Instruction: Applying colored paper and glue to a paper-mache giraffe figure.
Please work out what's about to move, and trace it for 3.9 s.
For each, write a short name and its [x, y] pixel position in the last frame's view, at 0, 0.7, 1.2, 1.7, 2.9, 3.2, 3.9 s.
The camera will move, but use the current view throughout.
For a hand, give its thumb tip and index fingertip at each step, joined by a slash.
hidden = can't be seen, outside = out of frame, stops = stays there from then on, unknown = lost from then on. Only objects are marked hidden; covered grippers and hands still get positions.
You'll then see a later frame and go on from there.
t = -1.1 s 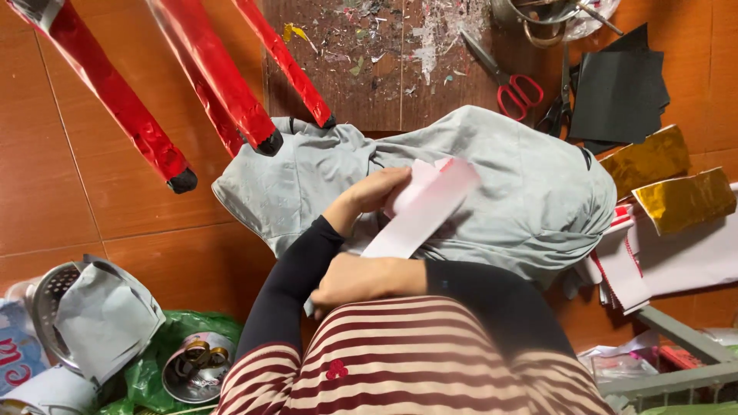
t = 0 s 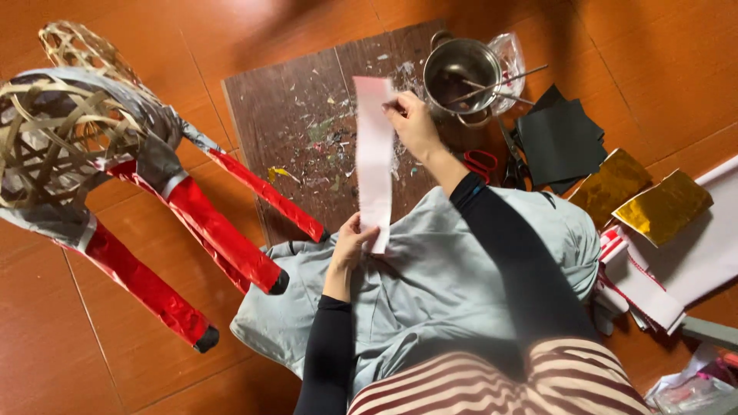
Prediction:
white paper strip with serrated edge: [374, 164] [347, 171] [346, 169] [346, 172] [345, 161] [350, 169] [352, 176]
plain white paper strip: hidden [364, 212] [367, 182] stops
wooden glue brush: [494, 90] [470, 75] [462, 103] [347, 139] [351, 117] [382, 226] [387, 247]
left hand: [378, 228]/[375, 213] [357, 209]/[353, 203] [361, 212]/[351, 204] [362, 214]/[355, 216] [364, 214]/[368, 207] [364, 215]/[368, 207] [358, 213]/[358, 216]
right hand: [384, 108]/[382, 101] [489, 81]/[491, 72] [480, 129]/[473, 134] [374, 160]/[359, 141] [365, 147]/[359, 125] [414, 254]/[402, 234] [421, 277]/[404, 254]

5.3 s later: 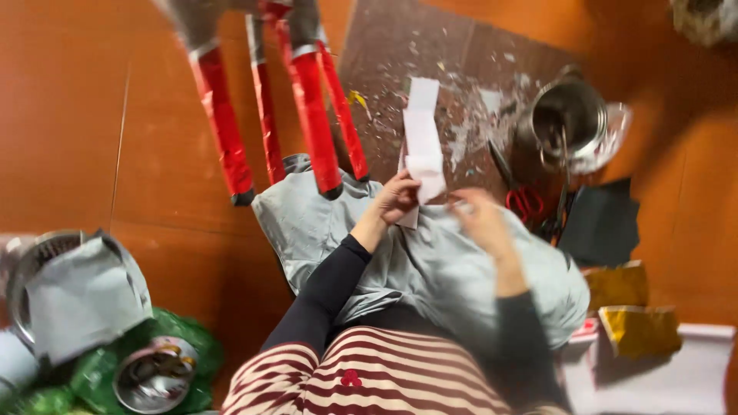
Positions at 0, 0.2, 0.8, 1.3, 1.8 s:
white paper strip with serrated edge: [423, 150] [438, 163] [254, 253] [501, 193] [390, 230]
woven giraffe figure with red legs: [283, 63] [283, 63] [283, 63] [264, 69] [409, 48]
left hand: [418, 181]/[423, 167] [424, 170]/[430, 153] [127, 262]/[141, 206] [256, 129]/[247, 115] [365, 185]/[353, 144]
right hand: [452, 206]/[456, 195] [431, 189]/[432, 184] [386, 288]/[378, 281] [548, 227]/[542, 205] [411, 235]/[392, 221]

